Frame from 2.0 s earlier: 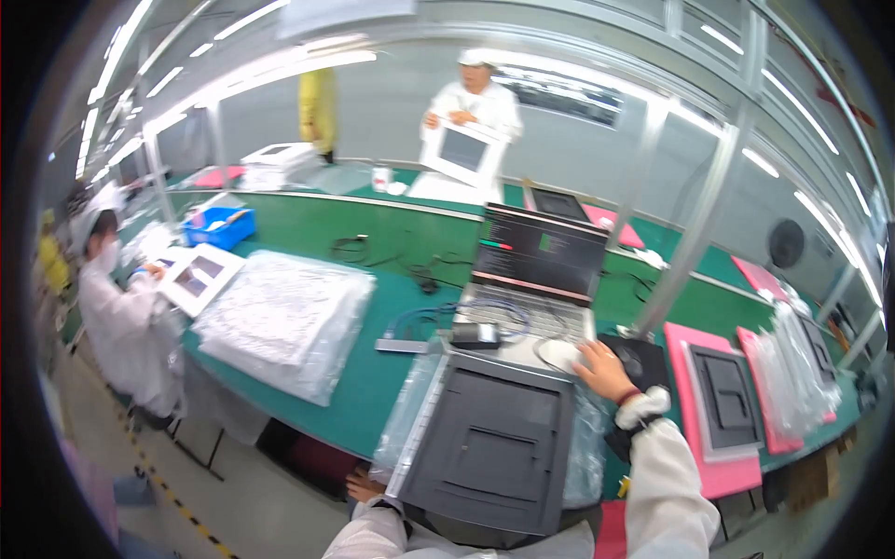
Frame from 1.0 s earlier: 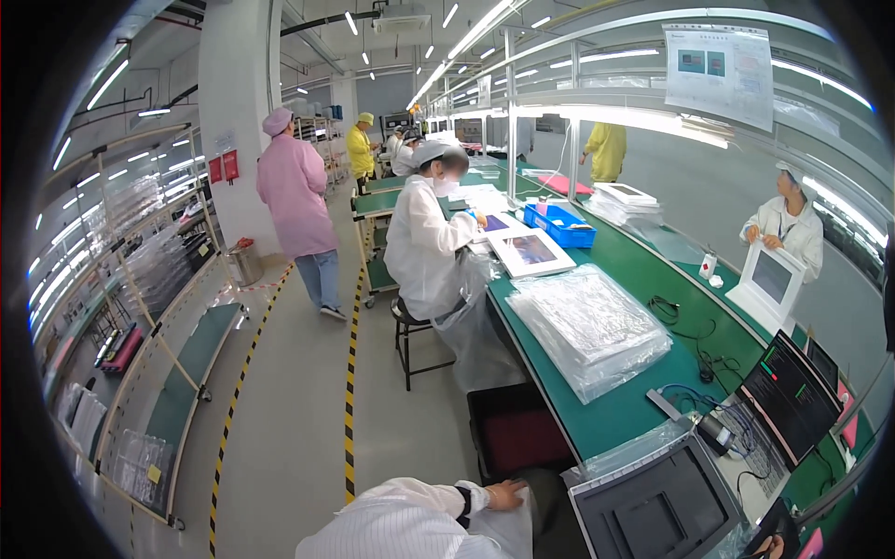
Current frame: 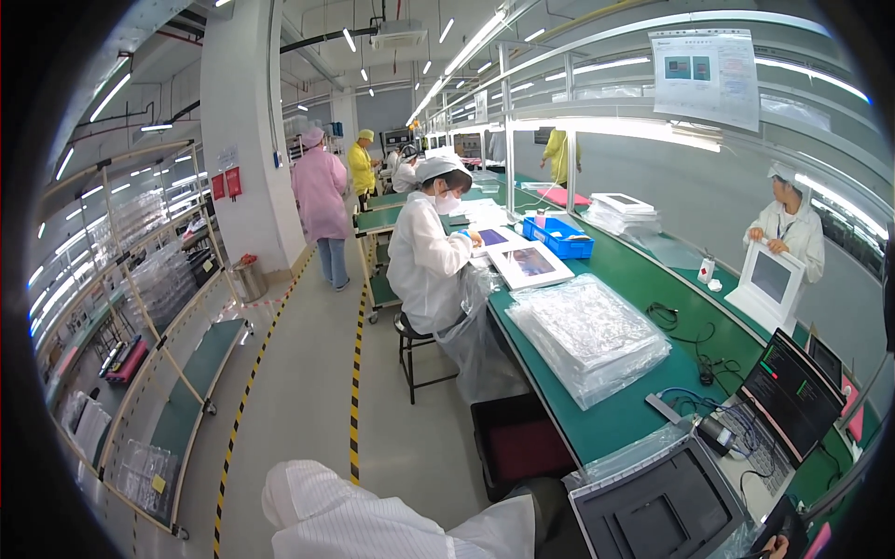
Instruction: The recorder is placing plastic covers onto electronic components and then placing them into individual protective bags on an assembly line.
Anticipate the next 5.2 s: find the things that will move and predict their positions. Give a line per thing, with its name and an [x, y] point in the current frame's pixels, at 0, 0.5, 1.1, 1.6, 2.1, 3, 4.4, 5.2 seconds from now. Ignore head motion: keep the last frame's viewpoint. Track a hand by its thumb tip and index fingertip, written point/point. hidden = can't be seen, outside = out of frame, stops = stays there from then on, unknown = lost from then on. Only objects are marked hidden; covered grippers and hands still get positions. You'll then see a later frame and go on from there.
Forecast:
left hand: [474, 529]/[474, 532] [478, 522]/[477, 534] [517, 523]/[503, 537] [593, 471]/[568, 478] [607, 409]/[606, 404] [675, 437]/[678, 435] [681, 437]/[685, 435] [654, 453]/[666, 436]
right hand: [774, 538]/[778, 537] [772, 539]/[778, 539] [771, 539]/[777, 537] [770, 539]/[775, 538] [766, 535]/[769, 535] [767, 530]/[770, 531] [763, 535]/[765, 535] [759, 535]/[759, 537]

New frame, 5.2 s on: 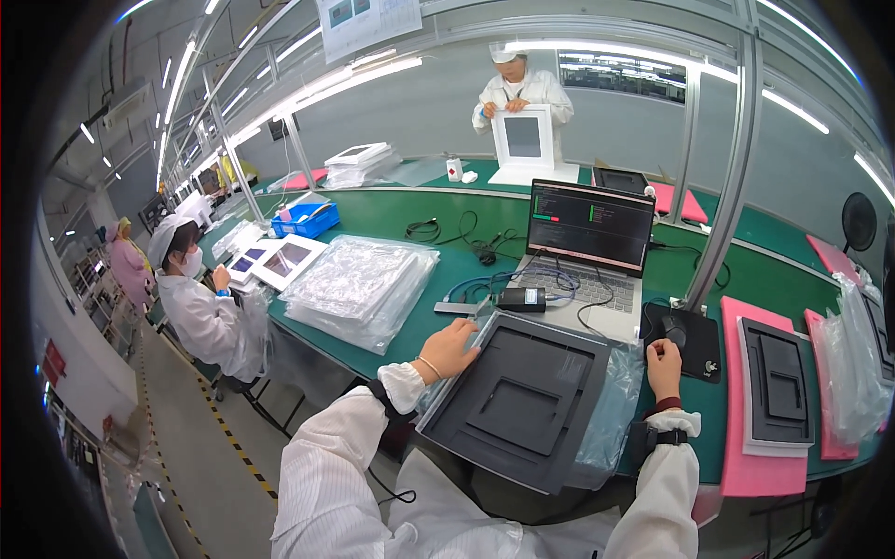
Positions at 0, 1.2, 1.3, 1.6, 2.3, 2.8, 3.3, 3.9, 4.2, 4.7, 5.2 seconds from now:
left hand: [476, 349]/[475, 329] [472, 358]/[472, 342] [473, 358]/[473, 343] [472, 358]/[472, 343] [470, 358]/[471, 344] [470, 356]/[470, 341] [470, 354]/[471, 338] [468, 354]/[470, 339] [469, 352]/[470, 336] [469, 354]/[470, 337] [458, 376]/[461, 352]
right hand: [650, 347]/[653, 348] [601, 368]/[603, 354] [601, 368]/[602, 354] [602, 367]/[603, 352] [604, 367]/[604, 348] [602, 370]/[605, 349] [603, 369]/[606, 347] [604, 369]/[606, 346] [604, 370]/[605, 349] stops

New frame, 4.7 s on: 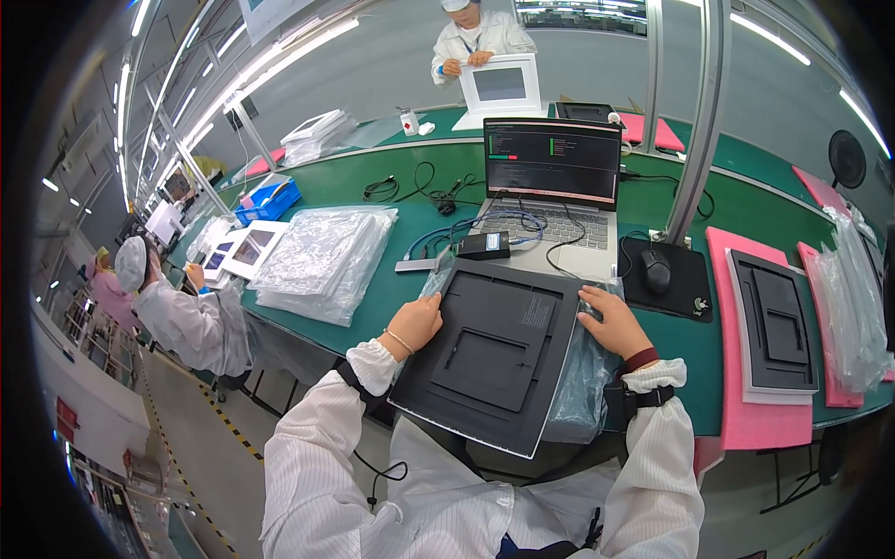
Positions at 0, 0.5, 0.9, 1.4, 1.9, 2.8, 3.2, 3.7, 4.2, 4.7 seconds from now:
black plastic cover with white rim: [489, 355] [489, 355] [490, 358] [494, 362] [494, 361] [499, 381] [501, 379] [503, 364] [516, 353] [519, 355]
clear plastic bag: [583, 382] [583, 382] [583, 382] [583, 382] [583, 382] [583, 382] [581, 330] [583, 314] [510, 359] [500, 359]
left hand: [438, 312]/[437, 294] [427, 338]/[427, 312] [403, 391]/[403, 421] [410, 399]/[406, 427] [414, 410]/[414, 438] [442, 463]/[453, 482] [467, 475]/[483, 489] [520, 469]/[540, 481] [564, 445]/[571, 476] [436, 427]/[443, 437]
right hand: [582, 317]/[582, 294] [584, 319]/[583, 297] [590, 311]/[590, 294] [588, 414]/[582, 418] [551, 445]/[545, 459] [610, 443]/[594, 453] [591, 440]/[581, 450] [588, 449]/[575, 468] [587, 453]/[572, 474] [611, 441]/[608, 449]

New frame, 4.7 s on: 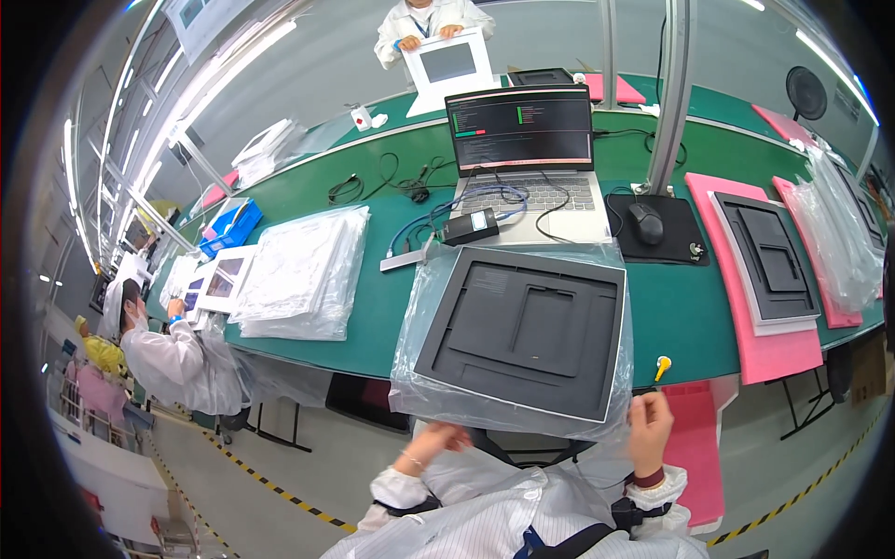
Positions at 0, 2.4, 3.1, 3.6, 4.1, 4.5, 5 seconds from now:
black plastic cover with white rim: [526, 333] [519, 341] [508, 345] [510, 346] [521, 351] [512, 359] [520, 364]
clear plastic bag: [515, 342] [506, 340] [498, 345] [506, 346] [520, 351] [514, 361] [523, 360]
left hand: [455, 423]/[465, 432] [404, 398]/[403, 405] [402, 388]/[402, 387] [403, 370]/[401, 390] [411, 375]/[413, 380] [405, 384]/[411, 374] [420, 382]/[418, 360]
right hand: [637, 399]/[635, 407] [628, 406]/[643, 399] [636, 384]/[642, 380] [622, 384]/[627, 405] [620, 401]/[622, 404] [637, 398]/[624, 405] [624, 397]/[600, 394]

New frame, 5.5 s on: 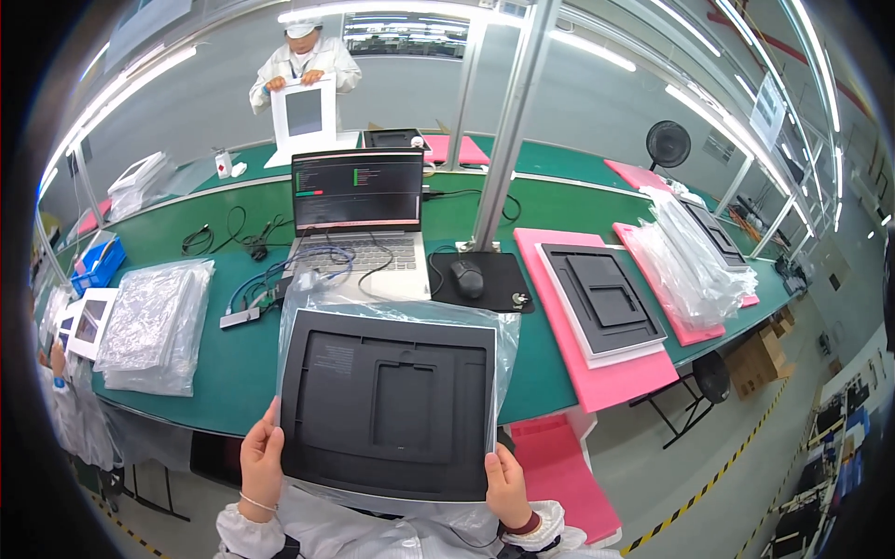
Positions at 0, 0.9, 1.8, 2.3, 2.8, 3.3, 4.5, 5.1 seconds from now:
black plastic cover with white rim: [390, 405] [607, 319] [611, 302] [608, 294] stops
clear plastic bag: [396, 402] [589, 334] [598, 316] [599, 304] stops
clear plastic bag: [154, 321] [154, 321] [154, 321] [154, 321] [154, 321] [154, 321] [357, 392] [354, 383]
left hand: [278, 429]/[279, 441] [547, 253]/[535, 259] [569, 238]/[560, 242] [543, 282]/[544, 259] [269, 434]/[273, 423] [162, 394]/[165, 388] [364, 458]/[358, 422] [286, 413]/[277, 378]
right hand: [489, 454]/[477, 446] [631, 395]/[614, 392] [620, 361]/[611, 379] [628, 352]/[622, 371] [501, 438]/[502, 441] [357, 470]/[374, 474] [461, 424]/[462, 411] [450, 416]/[452, 383]

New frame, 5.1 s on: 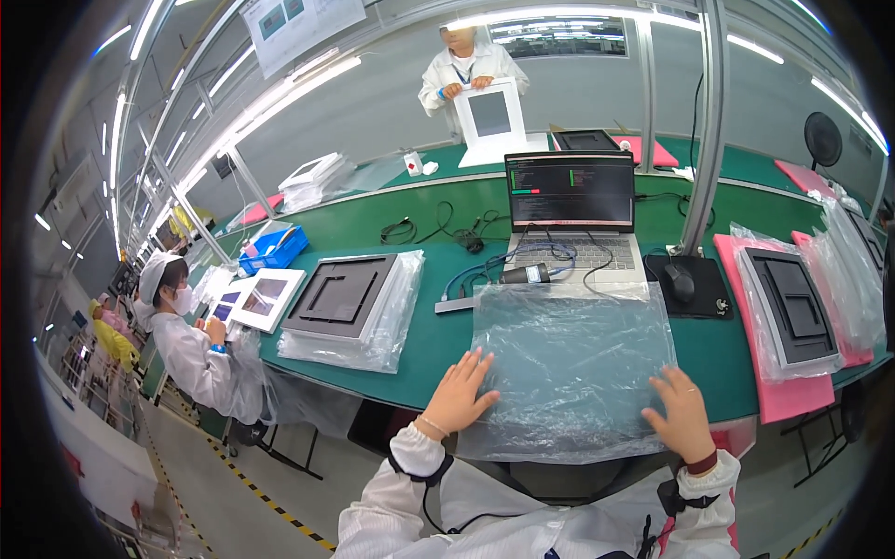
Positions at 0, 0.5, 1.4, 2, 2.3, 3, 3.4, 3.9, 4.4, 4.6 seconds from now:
black plastic cover with white rim: [340, 295] [340, 295] [340, 295] [348, 313] [350, 309] [370, 317] [534, 405] [567, 391] [572, 386] [561, 384]
left hand: [496, 395]/[492, 362] [472, 369]/[469, 339] [353, 332]/[369, 342] [365, 348]/[377, 360] [373, 336]/[389, 335] [403, 420]/[414, 411] [452, 504]/[494, 496] [531, 514]/[541, 508] [507, 516]/[519, 502] [488, 516]/[502, 500]
right hand: [652, 411]/[661, 379] [643, 446]/[646, 415] [653, 440]/[662, 418] [668, 444]/[676, 425] [662, 442]/[667, 425] [680, 441]/[686, 423] [718, 411]/[701, 412] [707, 458]/[691, 465] [677, 473]/[664, 476] [655, 479]/[647, 479]

